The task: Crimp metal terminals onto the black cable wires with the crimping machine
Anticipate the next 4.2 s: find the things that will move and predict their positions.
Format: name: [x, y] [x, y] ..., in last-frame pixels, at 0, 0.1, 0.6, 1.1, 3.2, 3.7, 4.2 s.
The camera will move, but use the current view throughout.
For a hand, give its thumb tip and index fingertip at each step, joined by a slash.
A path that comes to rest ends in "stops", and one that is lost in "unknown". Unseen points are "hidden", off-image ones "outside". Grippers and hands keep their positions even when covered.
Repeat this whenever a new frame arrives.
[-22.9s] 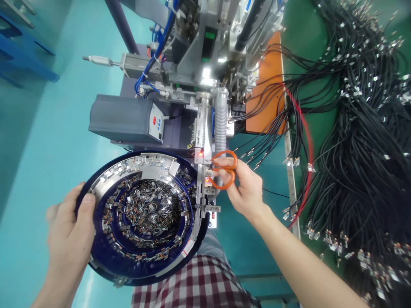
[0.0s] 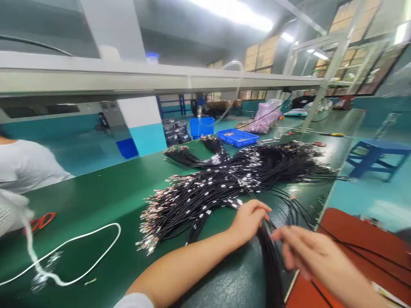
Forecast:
single black cable with metal terminal: hidden [270, 236] [270, 250] [266, 243] hidden hidden [248, 250]
left hand: [264, 213]/[273, 214] [269, 214]/[278, 221] [276, 239]/[270, 235] [271, 233]/[265, 237] [165, 209]/[166, 210] [166, 209]/[167, 210] [167, 203]/[164, 200]
right hand: [282, 227]/[274, 241] [262, 246]/[260, 265] [258, 257]/[259, 282] [264, 249]/[261, 261] unknown

